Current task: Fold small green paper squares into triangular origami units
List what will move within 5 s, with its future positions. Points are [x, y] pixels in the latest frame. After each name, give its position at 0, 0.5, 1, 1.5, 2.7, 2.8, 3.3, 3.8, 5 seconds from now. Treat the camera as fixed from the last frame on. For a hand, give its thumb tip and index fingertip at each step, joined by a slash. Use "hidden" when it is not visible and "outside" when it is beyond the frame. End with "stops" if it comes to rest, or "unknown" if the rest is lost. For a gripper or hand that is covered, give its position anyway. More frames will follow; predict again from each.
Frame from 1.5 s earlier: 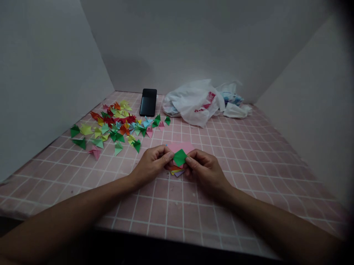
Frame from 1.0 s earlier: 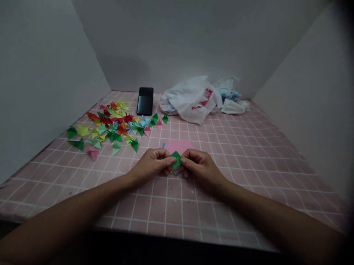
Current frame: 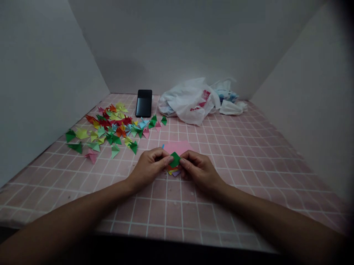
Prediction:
left hand: [175, 158]/[171, 165] [174, 157]/[172, 162] [175, 158]/[168, 159] [177, 159]/[169, 163] [176, 157]/[168, 166] [173, 151]/[167, 163] [174, 157]/[169, 161] [174, 159]/[169, 155] [174, 159]/[175, 161]

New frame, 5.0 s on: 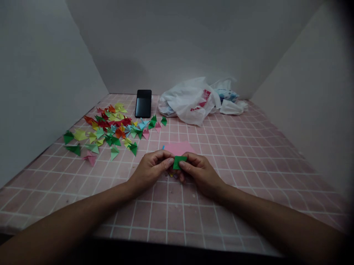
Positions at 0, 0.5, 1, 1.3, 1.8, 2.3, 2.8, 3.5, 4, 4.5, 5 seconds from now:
small green folded paper: [179, 162] [178, 165] [178, 166] [178, 166] [178, 166] [177, 168] [177, 168] [177, 171] [178, 172] [178, 170] [177, 169]
left hand: [175, 161]/[176, 162] [176, 161]/[176, 167] [178, 162]/[176, 166] [178, 162]/[176, 167] [178, 162]/[175, 167] [178, 162]/[174, 169] [177, 162]/[175, 169] [176, 166]/[174, 168] [176, 167]/[174, 171] [175, 164]/[172, 167] [175, 162]/[172, 164]
right hand: [177, 163]/[179, 168] [177, 163]/[178, 167] [178, 162]/[179, 168] [177, 162]/[178, 169] [177, 163]/[178, 170] [177, 164]/[178, 170] [176, 164]/[177, 171] [178, 166]/[179, 166] [177, 167]/[181, 169] [177, 163]/[178, 164] [178, 163]/[183, 174]

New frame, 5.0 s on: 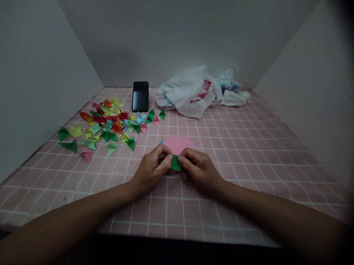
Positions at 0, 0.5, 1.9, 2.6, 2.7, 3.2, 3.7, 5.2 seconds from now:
small green folded paper: [175, 163] [178, 168] [174, 156] [174, 152] [173, 151] [174, 154] [173, 152] [171, 150]
left hand: [174, 156]/[171, 159] [179, 162]/[172, 170] [176, 155]/[168, 162] [174, 152]/[171, 155] [174, 151]/[170, 153] [175, 155]/[170, 157] [177, 157]/[168, 157] [173, 154]/[167, 155]
right hand: [176, 158]/[182, 169] [175, 158]/[184, 172] [172, 162]/[177, 169] [180, 152]/[180, 159] [180, 152]/[179, 157] [177, 156]/[182, 158] [177, 157]/[180, 154] [178, 157]/[178, 150]

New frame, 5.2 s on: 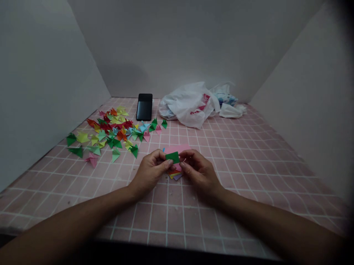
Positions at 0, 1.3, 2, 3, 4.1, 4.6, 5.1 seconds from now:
small green folded paper: [173, 158] [174, 161] [175, 158] [176, 163] stops
left hand: [175, 162]/[169, 162] [171, 152]/[175, 162] [175, 157]/[178, 162] [177, 168]/[172, 174] [177, 169]/[176, 164] [177, 165]/[173, 164] [177, 166]/[172, 164]
right hand: [180, 164]/[179, 158] [178, 166]/[175, 164] [180, 164]/[177, 165] [179, 166]/[179, 168] [181, 166]/[180, 170] [179, 166]/[181, 167] [180, 166]/[181, 165]

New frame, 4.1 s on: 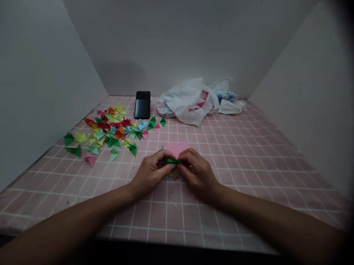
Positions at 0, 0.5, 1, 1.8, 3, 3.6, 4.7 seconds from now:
small green folded paper: [173, 161] [174, 162] [174, 162] [176, 165] [177, 167] [175, 162] [176, 165]

